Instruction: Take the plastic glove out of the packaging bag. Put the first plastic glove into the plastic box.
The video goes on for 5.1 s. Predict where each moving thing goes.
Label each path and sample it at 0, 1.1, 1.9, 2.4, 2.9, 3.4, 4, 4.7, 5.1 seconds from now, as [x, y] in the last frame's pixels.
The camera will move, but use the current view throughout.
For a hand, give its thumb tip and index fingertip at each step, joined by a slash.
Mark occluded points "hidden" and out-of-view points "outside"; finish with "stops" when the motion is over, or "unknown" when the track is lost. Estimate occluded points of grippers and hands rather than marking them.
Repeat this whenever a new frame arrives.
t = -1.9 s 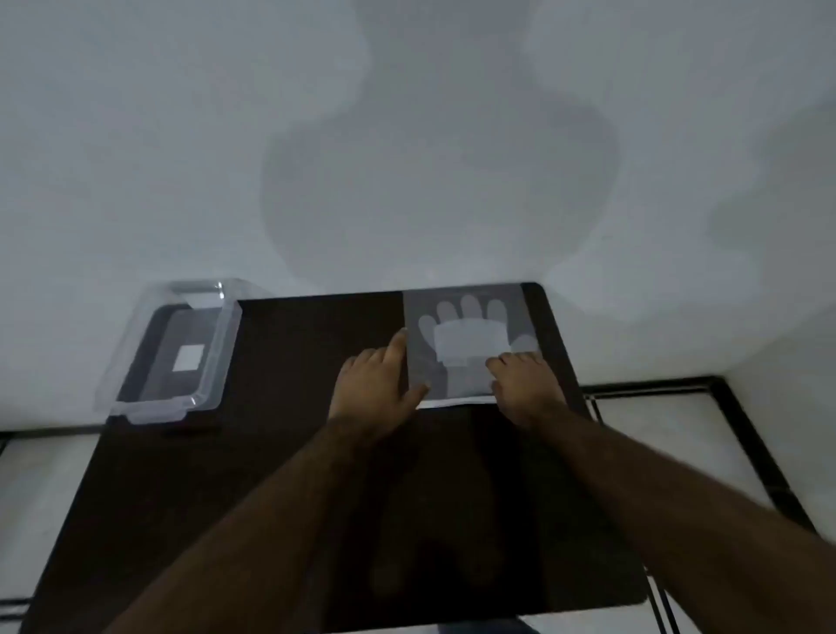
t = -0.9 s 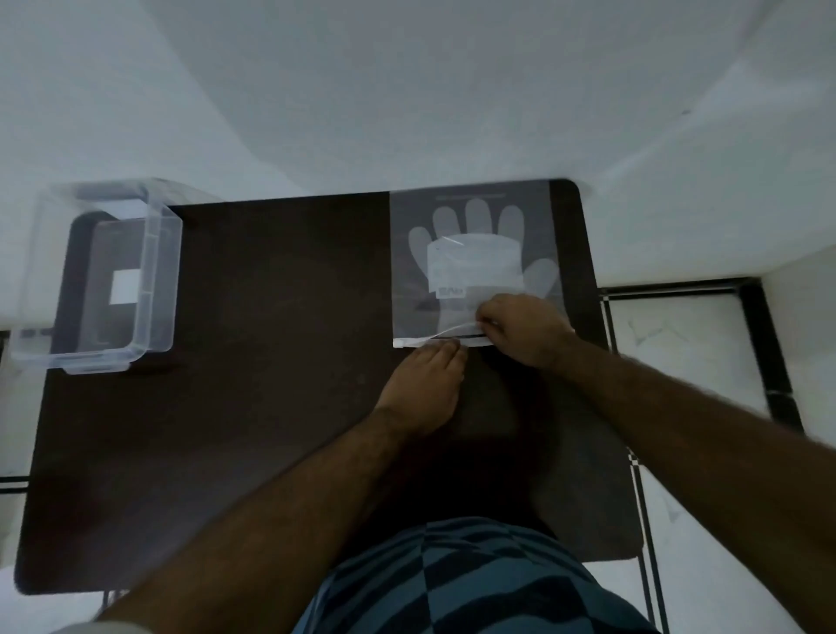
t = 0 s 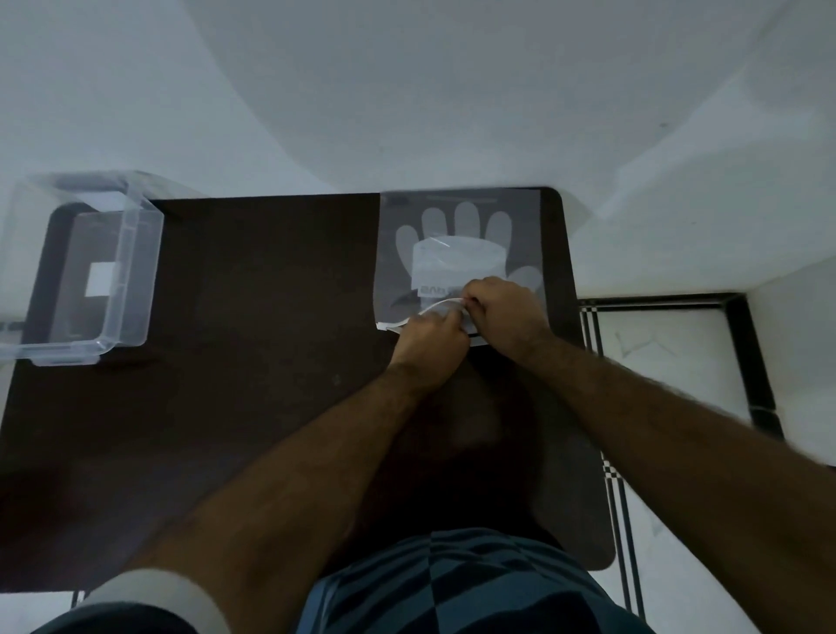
translucent zip packaging bag: [460, 264] [449, 286] [443, 281] stops
clear plastic glove: [461, 269] [438, 358] [406, 442] [395, 459] [392, 454] [393, 444] [391, 446] [385, 448] [392, 448]
clear plastic glove: [461, 269] [435, 361] [395, 454] [370, 483] [363, 484] [363, 484] [368, 476] [360, 483] [359, 485]
left hand: [453, 336]/[449, 332] [421, 433]/[414, 429] [359, 523]/[349, 528] [331, 545]/[321, 543] [284, 518]/[289, 497] [271, 514]/[274, 500] [314, 496]/[318, 495] [312, 516]/[312, 511] [312, 513]/[311, 489]
right hand: [464, 296]/[468, 304] [434, 352]/[443, 301] [444, 342]/[442, 295] [388, 440]/[396, 401] [310, 530]/[339, 502] [319, 506]/[331, 503] [320, 507]/[324, 505] [370, 480]/[365, 488] [404, 478]/[401, 477]

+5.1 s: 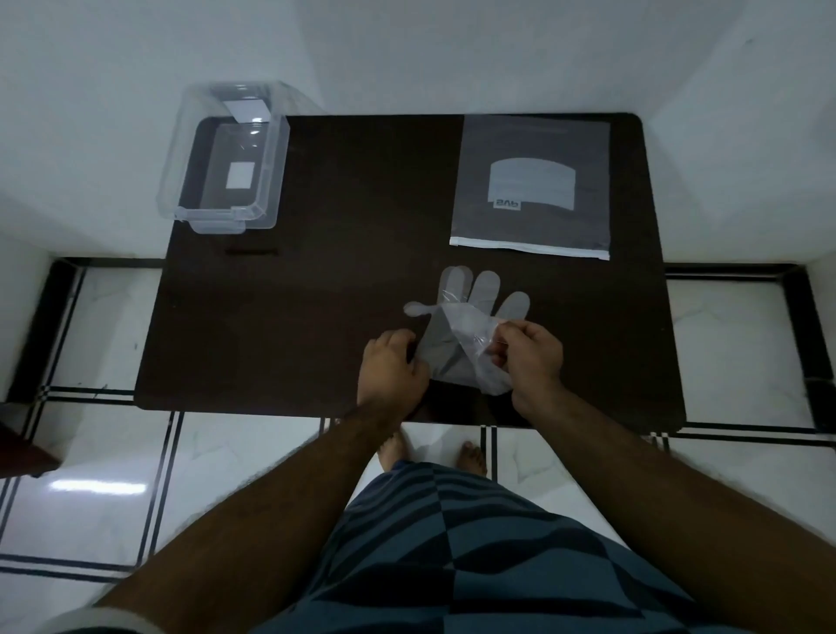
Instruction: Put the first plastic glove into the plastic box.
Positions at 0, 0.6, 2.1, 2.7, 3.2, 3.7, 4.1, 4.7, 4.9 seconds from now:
clear plastic glove: [478, 329] [501, 320] [597, 181] [509, 117] [314, 74] [198, 56] outside [212, 126] [226, 145]
left hand: [419, 358]/[416, 343] [455, 384]/[466, 344] [582, 103]/outside [458, 8]/outside outside outside outside [181, 155]/[191, 152] [194, 177]/[205, 176]
right hand: [502, 330]/[500, 328] [538, 309]/[535, 306] [626, 61]/[629, 43] [566, 72]/[558, 48] [347, 6]/[343, 11] outside outside [229, 155]/[243, 169] [239, 184]/[250, 191]

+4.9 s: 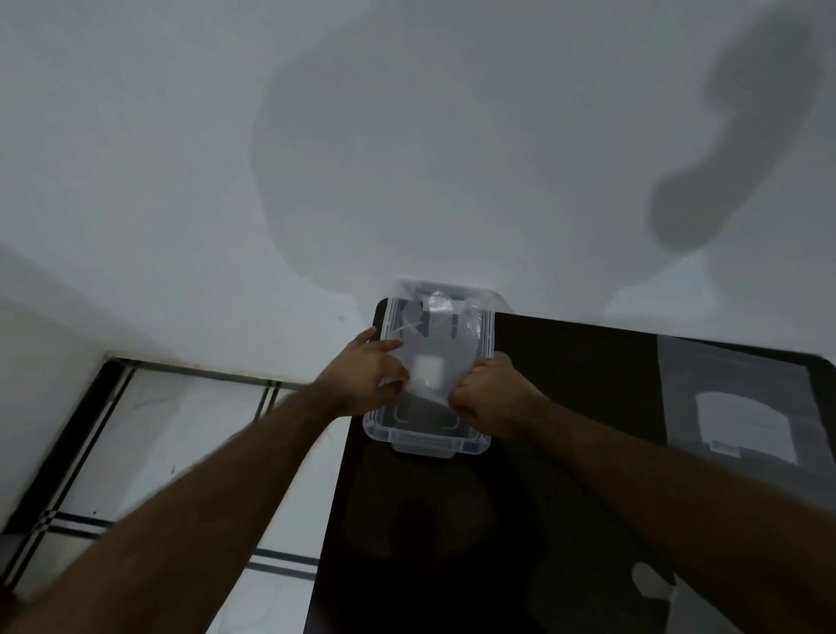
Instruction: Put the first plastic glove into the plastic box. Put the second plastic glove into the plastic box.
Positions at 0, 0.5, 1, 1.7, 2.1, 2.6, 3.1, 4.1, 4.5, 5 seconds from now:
clear plastic glove: [436, 352] [431, 370] [434, 371] [433, 371] [434, 367] [434, 375] stops
clear plastic glove: [692, 609] [692, 609] [692, 609] [692, 609] [692, 609] [692, 609] [692, 609] outside [666, 601] [530, 408]
left hand: [399, 384]/[405, 380] [398, 407]/[397, 403] [419, 416]/[394, 415] [436, 404]/[406, 378] [438, 414]/[404, 396] [447, 425]/[412, 409] outside/[580, 633] outside [678, 624]/[688, 625] [493, 372]/[499, 374]
right hand: [459, 406]/[462, 409] [457, 428]/[458, 427] [452, 404]/[446, 381] [441, 389]/[438, 355] [461, 405]/[455, 381] [473, 415]/[467, 398] outside outside outside [590, 392]/[593, 372]

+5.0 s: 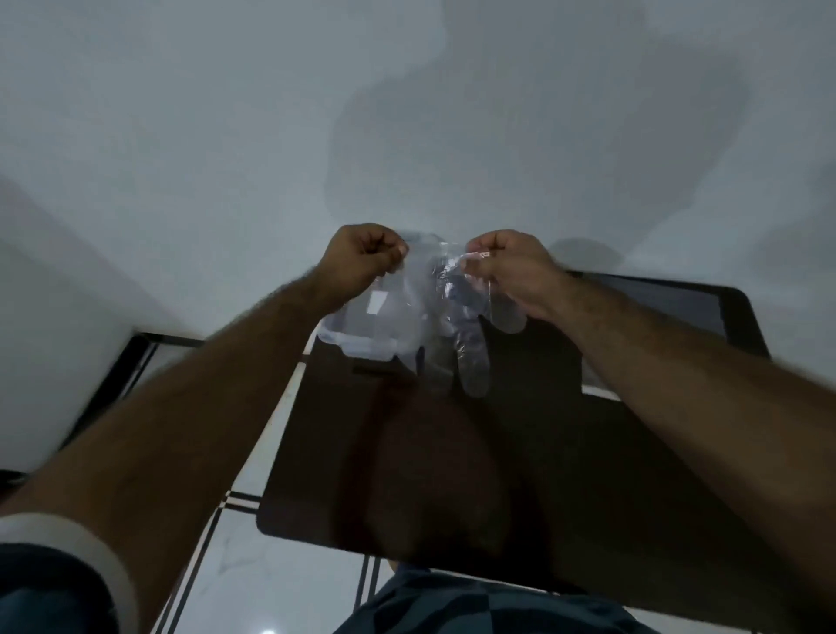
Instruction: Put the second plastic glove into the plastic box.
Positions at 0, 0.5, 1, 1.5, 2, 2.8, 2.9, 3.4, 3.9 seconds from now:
clear plastic glove: [451, 314] [392, 214] [381, 252] [391, 296] [395, 306] stops
left hand: [395, 259]/[399, 259] [337, 163]/[339, 163] [333, 243]/[339, 243] [353, 305]/[355, 309] [364, 319]/[366, 315] [377, 301]/[350, 297] [376, 298]/[357, 293] [366, 307]/[345, 303] [361, 328]/[344, 340]
right hand: [464, 268]/[470, 256] [401, 187]/[396, 176] [393, 248]/[386, 242] [401, 310]/[396, 308] [395, 330]/[400, 327] [392, 336]/[388, 328] [392, 335]/[386, 328] [404, 327]/[399, 319] [405, 336]/[403, 335]

